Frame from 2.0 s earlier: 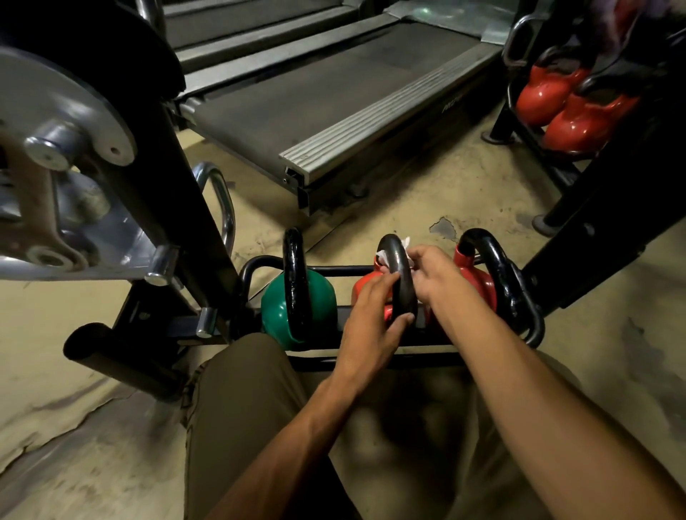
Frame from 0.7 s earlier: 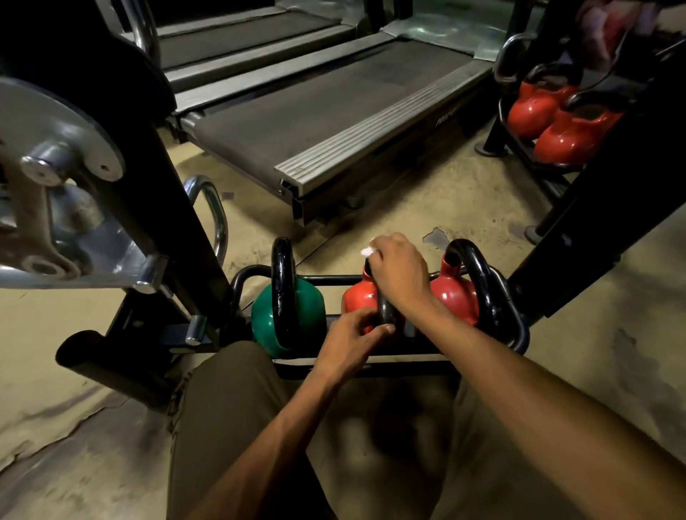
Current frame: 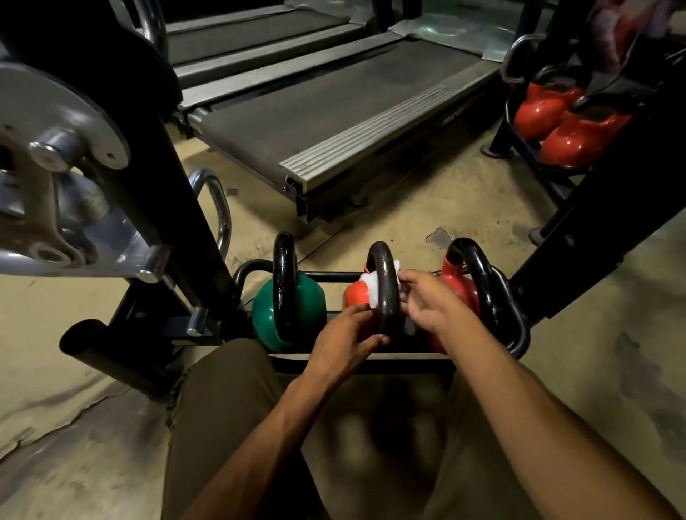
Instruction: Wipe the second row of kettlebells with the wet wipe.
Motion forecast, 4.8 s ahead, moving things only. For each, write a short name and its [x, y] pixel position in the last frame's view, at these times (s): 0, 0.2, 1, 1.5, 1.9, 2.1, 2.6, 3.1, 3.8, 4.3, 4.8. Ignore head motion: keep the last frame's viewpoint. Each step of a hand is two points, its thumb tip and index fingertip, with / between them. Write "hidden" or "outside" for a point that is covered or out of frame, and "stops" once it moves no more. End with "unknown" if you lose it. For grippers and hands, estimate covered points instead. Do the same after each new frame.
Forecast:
white wet wipe: [374, 286] [366, 262] [391, 274] [379, 250] [400, 283] [371, 277] [394, 286] [384, 249] [371, 298] [384, 304] [396, 283]
left hand: [388, 336]/[384, 313] [387, 336]/[383, 311] [389, 335]/[381, 311] [379, 340]/[378, 312] [378, 337]/[379, 314] [378, 343]/[377, 313] [375, 338]/[377, 313] stops
right hand: [395, 275]/[385, 277] [386, 269]/[377, 268] [397, 278]/[394, 273] [382, 248]/[380, 246] [406, 283]/[397, 279] [391, 273]/[382, 270] [398, 290]/[396, 284] [385, 247]/[382, 247] [396, 285]/[384, 278] [382, 322]/[377, 307] [399, 286]/[395, 281]

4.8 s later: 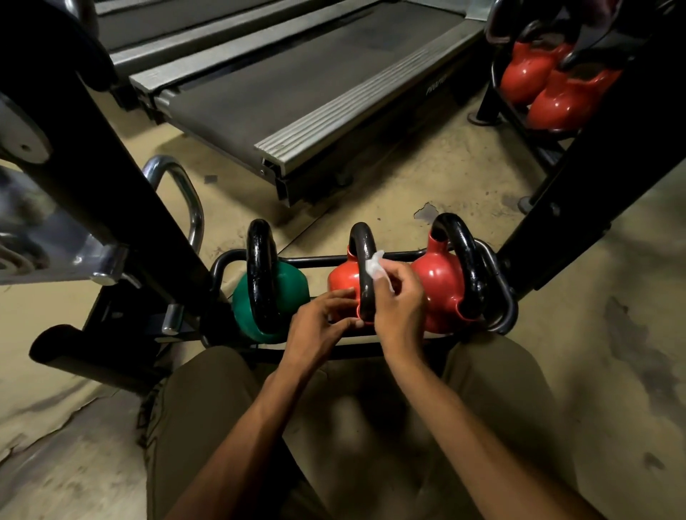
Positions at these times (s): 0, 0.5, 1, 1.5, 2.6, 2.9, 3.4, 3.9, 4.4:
white wet wipe: [376, 266] [384, 287] [365, 287] hidden [385, 290] [383, 307] [377, 319] [355, 296] [370, 306]
left hand: [362, 322]/[360, 300] [360, 323]/[362, 299] [359, 322]/[363, 301] [353, 323]/[356, 289] [368, 324]/[350, 280] [364, 325]/[356, 290] [354, 321]/[355, 294] [354, 321]/[353, 290] [350, 320]/[351, 287]
right hand: [379, 269]/[376, 264] [389, 294]/[382, 287] [363, 306]/[361, 297] [368, 315]/[358, 311] [379, 288]/[368, 289] [381, 317]/[385, 305] [390, 322]/[386, 316] [377, 289]/[361, 289] [383, 309]/[376, 302]

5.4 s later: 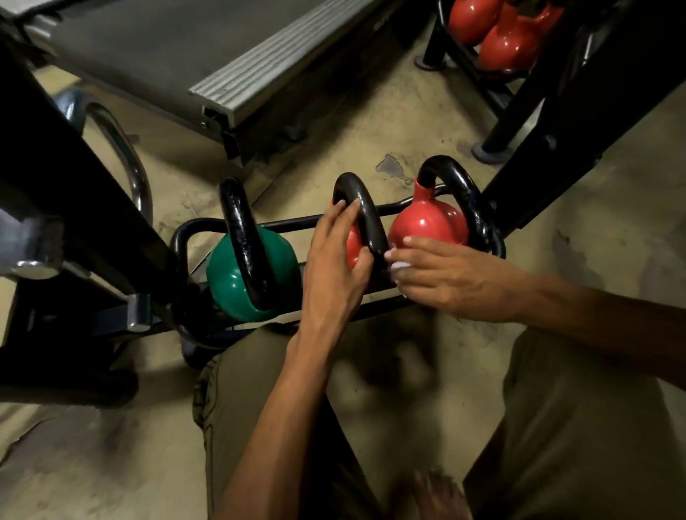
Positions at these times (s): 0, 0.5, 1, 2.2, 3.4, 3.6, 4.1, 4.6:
white wet wipe: [399, 264] [454, 162] [418, 171] [417, 180] [433, 185] [440, 148] [428, 161] [437, 184]
left hand: [365, 248]/[355, 200] [442, 248]/[443, 208] [494, 225]/[472, 167] [483, 223]/[474, 163] [487, 233]/[463, 177] [485, 232]/[462, 177] [480, 235]/[470, 216] [478, 244]/[468, 236]
right hand: [421, 283]/[401, 280] [461, 159]/[454, 154] [422, 162]/[422, 169] [436, 175]/[419, 193] [429, 171]/[434, 175] [448, 147]/[454, 164] [435, 156]/[432, 161] [458, 191]/[440, 191]

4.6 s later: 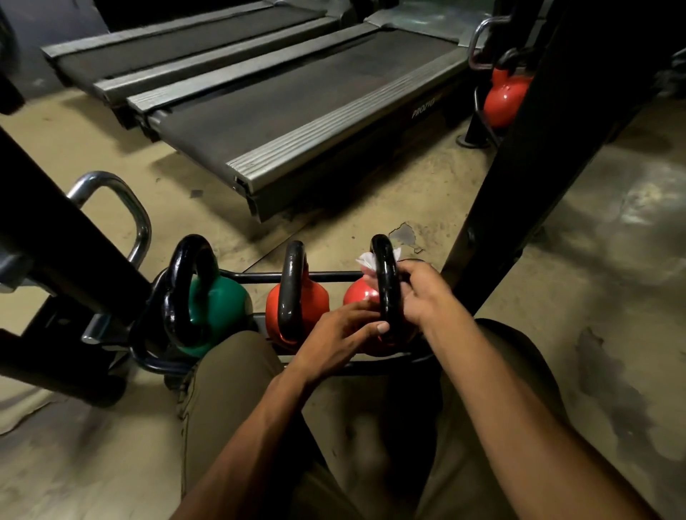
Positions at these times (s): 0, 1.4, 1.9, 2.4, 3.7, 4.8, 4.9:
white wet wipe: [371, 261] [368, 280] [386, 279] [380, 257] [403, 291] [371, 292] [376, 288]
left hand: [384, 324]/[387, 314] [388, 329]/[391, 318] [387, 328]/[390, 314] [386, 338]/[385, 314] [372, 343]/[378, 317] [375, 340]/[373, 303] [372, 338]/[373, 305]
right hand: [391, 269]/[373, 267] [395, 282]/[375, 281] [392, 283]/[390, 274] [385, 253]/[381, 252] [405, 287]/[397, 278] [375, 303]/[370, 285] [375, 323]/[366, 304]

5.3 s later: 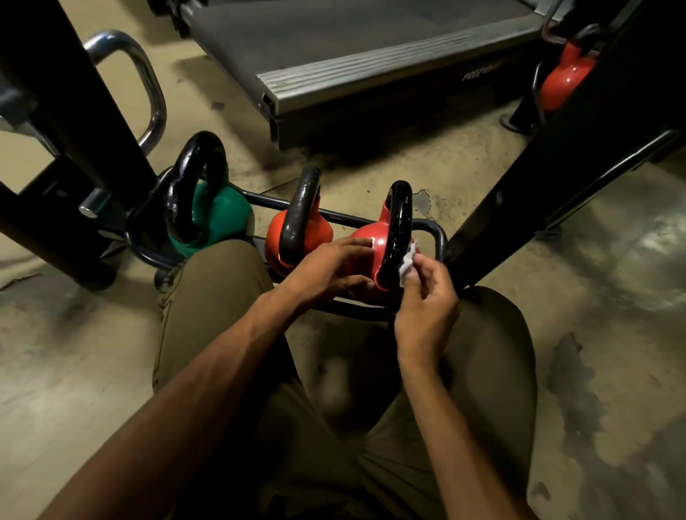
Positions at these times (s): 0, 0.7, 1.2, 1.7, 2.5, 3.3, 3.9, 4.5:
white wet wipe: [407, 263] [373, 259] [375, 280] [400, 255] [373, 278] [395, 261] [411, 249] [398, 188]
left hand: [368, 280]/[373, 246] [367, 281]/[372, 245] [368, 284]/[367, 242] [373, 287]/[371, 243] [368, 279]/[369, 242] [363, 280]/[368, 246] [378, 286]/[379, 264] [376, 285]/[383, 264]
right hand: [411, 268]/[410, 254] [377, 270]/[374, 259] [389, 286]/[381, 279] [397, 259]/[395, 237] [382, 283]/[379, 277] [382, 285]/[370, 277] [406, 259]/[400, 245] [406, 185]/[405, 189]

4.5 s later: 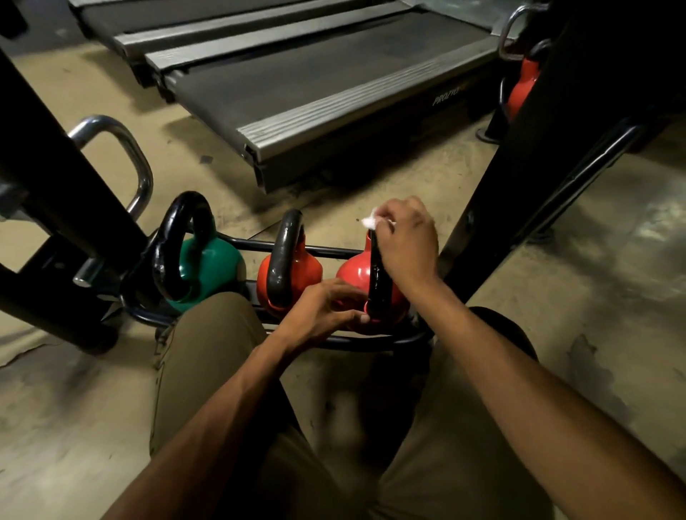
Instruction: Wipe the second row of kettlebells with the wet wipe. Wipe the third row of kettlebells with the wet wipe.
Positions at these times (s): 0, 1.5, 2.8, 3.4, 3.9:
white wet wipe: [373, 220] [374, 256] [389, 315] [463, 333] outside
left hand: [366, 317]/[370, 295] [380, 282]/[388, 280] [374, 318]/[380, 291] [457, 324]/[460, 327] outside
right hand: [381, 217]/[380, 220] [377, 262]/[379, 259] [386, 318]/[385, 309] [479, 333]/[462, 320] outside

